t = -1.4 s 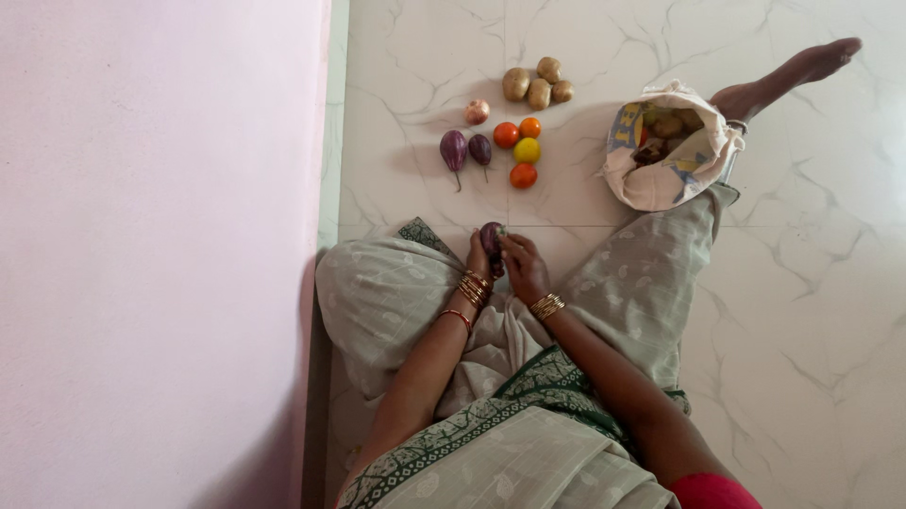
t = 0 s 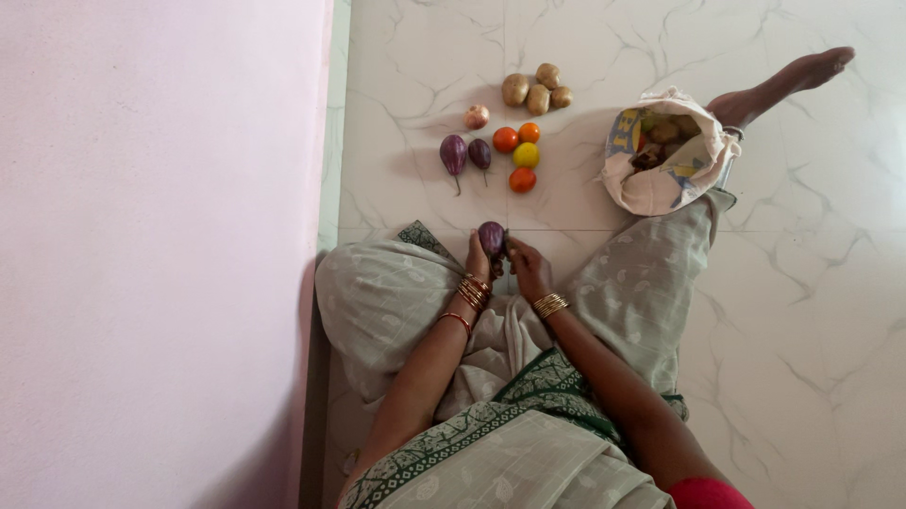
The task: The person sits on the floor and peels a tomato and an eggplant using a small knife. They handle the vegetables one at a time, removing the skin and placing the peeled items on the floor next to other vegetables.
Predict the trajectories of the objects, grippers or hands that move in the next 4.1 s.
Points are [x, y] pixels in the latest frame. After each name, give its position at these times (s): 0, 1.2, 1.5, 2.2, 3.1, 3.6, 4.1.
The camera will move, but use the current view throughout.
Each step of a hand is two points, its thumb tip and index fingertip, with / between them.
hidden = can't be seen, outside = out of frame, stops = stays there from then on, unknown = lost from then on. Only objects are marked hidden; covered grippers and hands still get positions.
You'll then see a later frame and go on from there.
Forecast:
purple eggplant: [491, 239] [496, 238] [493, 244] [505, 253] [508, 255] [482, 243] [513, 257]
small green checkered cloth: [507, 245] [526, 242] [504, 239] [521, 253] [527, 255] [489, 254] [532, 257]
left hand: [472, 228]/[498, 245] [487, 229]/[497, 242] [479, 233]/[500, 242] [491, 239]/[508, 260] [493, 241]/[512, 267] [465, 236]/[492, 247] [499, 241]/[513, 266]
right hand: [512, 250]/[511, 236] [540, 240]/[535, 230] [517, 257]/[509, 238] [524, 246]/[519, 232] [529, 243]/[519, 237] [498, 269]/[490, 249] [533, 243]/[525, 239]

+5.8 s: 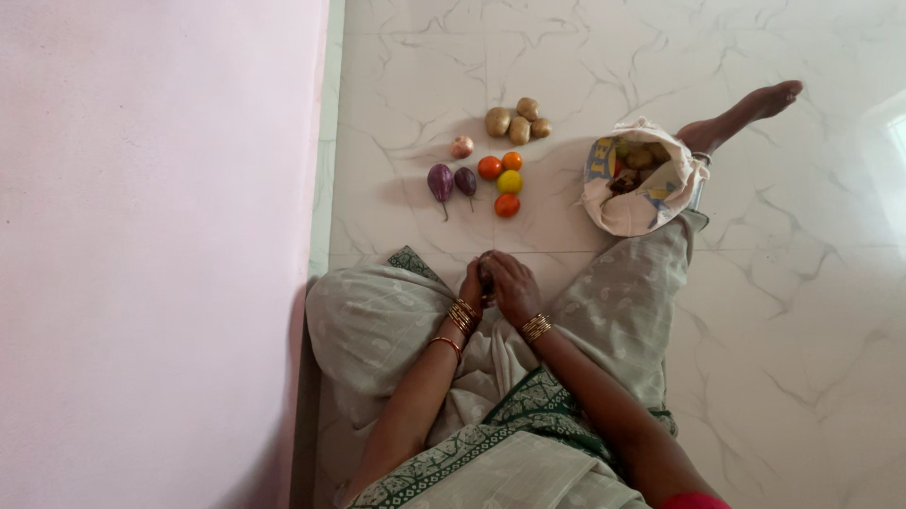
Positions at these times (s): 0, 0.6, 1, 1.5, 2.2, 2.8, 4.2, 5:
purple eggplant: [484, 271] [494, 273] [481, 271] [493, 276] [485, 262] [485, 262] [486, 268] [485, 240]
left hand: [472, 256]/[494, 272] [480, 260]/[501, 281] [465, 260]/[492, 274] [480, 261]/[499, 282] [465, 257]/[491, 260] [466, 259]/[493, 262] [468, 263]/[496, 270] [464, 237]/[487, 242]
right hand: [496, 278]/[489, 261] [507, 261]/[500, 250] [500, 276]/[493, 259] [507, 265]/[500, 254] [485, 294]/[475, 271] [487, 292]/[475, 273] [497, 287]/[490, 265] [500, 275]/[494, 254]

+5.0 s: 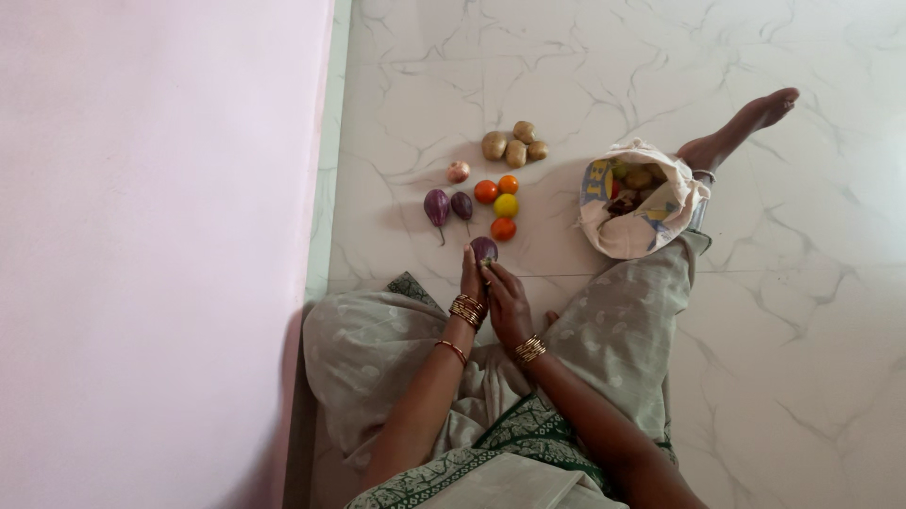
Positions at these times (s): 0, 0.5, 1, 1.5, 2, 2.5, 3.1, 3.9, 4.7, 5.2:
purple eggplant: [484, 252] [494, 275] [491, 276] [482, 236] [512, 257] [487, 234] [502, 257] [512, 268] [493, 268] [470, 250]
small green checkered cloth: [487, 264] [499, 259] [496, 253] [493, 246] [518, 239] [492, 250] [517, 246] [516, 247] [500, 244] [485, 257]
left hand: [463, 248]/[486, 253] [483, 261]/[500, 281] [475, 258]/[494, 267] [467, 232]/[474, 225] [495, 247]/[506, 246] [470, 231]/[483, 239] [496, 247]/[491, 251] [500, 257]/[502, 263] [480, 254]/[489, 253] [453, 240]/[459, 249]
right hand: [495, 287]/[488, 266] [511, 271]/[502, 254] [503, 272]/[495, 256] [502, 269]/[497, 249] [532, 247]/[522, 233] [497, 275]/[490, 257] [522, 258]/[523, 243] [529, 252]/[516, 248] [506, 257]/[504, 242] [490, 279]/[489, 263]

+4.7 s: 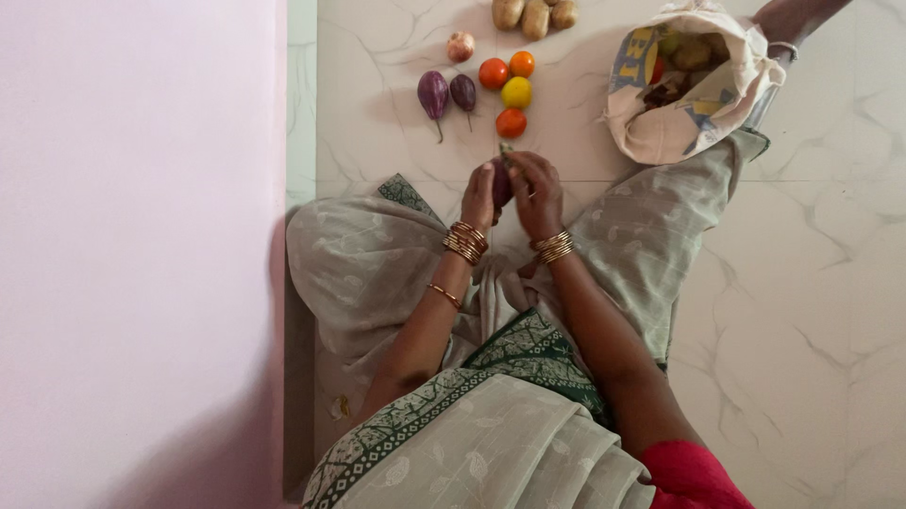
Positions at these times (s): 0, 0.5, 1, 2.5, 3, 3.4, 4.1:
purple eggplant: [500, 181] [474, 161] [512, 186] [489, 173] [490, 189] [473, 188] [505, 201]
small green checkered cloth: [507, 154] [488, 170] [518, 159] [498, 162] [493, 167] [487, 188] [511, 181]
left hand: [484, 165]/[496, 163] [453, 150]/[462, 159] [495, 168]/[507, 174] [487, 162]/[485, 161] [478, 169]/[492, 177] [454, 176]/[486, 199] [491, 186]/[509, 201]
right hand: [513, 170]/[511, 152] [494, 195]/[493, 177] [528, 167]/[521, 152] [506, 179]/[504, 162] [500, 189]/[497, 173] [494, 202]/[490, 187] [526, 187]/[517, 179]

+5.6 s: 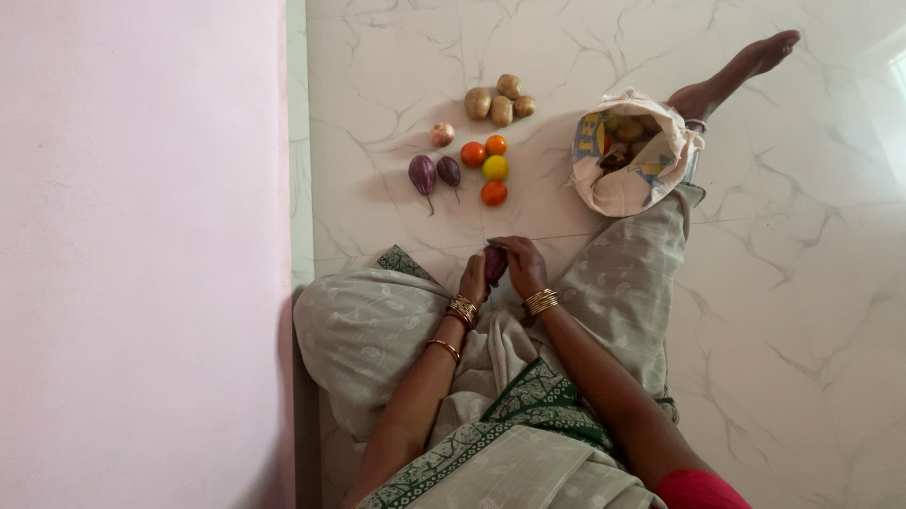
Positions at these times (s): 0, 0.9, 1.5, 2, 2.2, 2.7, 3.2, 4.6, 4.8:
purple eggplant: [494, 264] [500, 270] [461, 254] [487, 257] [458, 248] [488, 259] [453, 246] [482, 240] [468, 228]
small green checkered cloth: [494, 243] [500, 248] [466, 262] [492, 240] [464, 259] [489, 238] [454, 264] [491, 223] [468, 254]
left hand: [476, 248]/[489, 261] [482, 254]/[498, 270] [441, 253]/[468, 259] [474, 246]/[492, 261] [438, 246]/[467, 255] [470, 248]/[492, 266] [434, 248]/[460, 251] [465, 231]/[490, 244] [449, 224]/[476, 233]
right hand: [509, 252]/[496, 238] [515, 255]/[500, 243] [482, 281]/[463, 271] [508, 254]/[496, 236] [477, 277]/[463, 264] [507, 248]/[492, 233] [471, 281]/[450, 268] [509, 240]/[492, 220] [487, 274]/[468, 259]

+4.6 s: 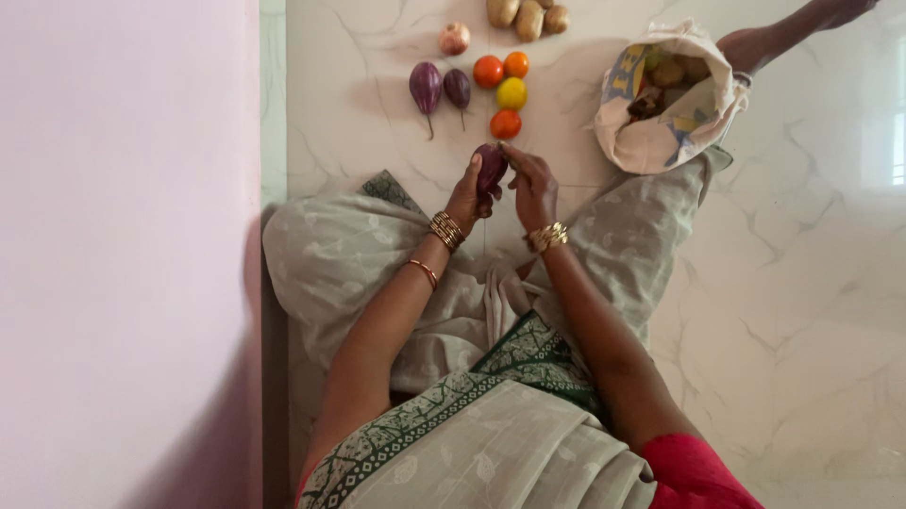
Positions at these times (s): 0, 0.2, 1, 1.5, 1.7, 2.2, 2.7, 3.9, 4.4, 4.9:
purple eggplant: [490, 167] [476, 150] [484, 160] [488, 168] [481, 172] [483, 175] [476, 166] [486, 180] [474, 167] [486, 184]
small green checkered cloth: [504, 148] [476, 180] [503, 139] [523, 124] [493, 149] [488, 147] [473, 164] [496, 155] [473, 182] [499, 160]
left hand: [474, 153]/[498, 172] [455, 143]/[482, 158] [464, 143]/[500, 160] [468, 153]/[497, 175] [467, 154]/[498, 167] [464, 163]/[491, 186] [452, 163]/[483, 173] [469, 163]/[490, 193] [448, 163]/[480, 174] [471, 168]/[491, 197]
right hand: [521, 171]/[507, 145] [493, 205]/[476, 186] [511, 170]/[501, 143] [530, 154]/[527, 123] [500, 182]/[494, 150] [500, 154]/[489, 144] [483, 192]/[470, 172] [505, 163]/[493, 154] [482, 212]/[470, 188] [509, 168]/[500, 161]

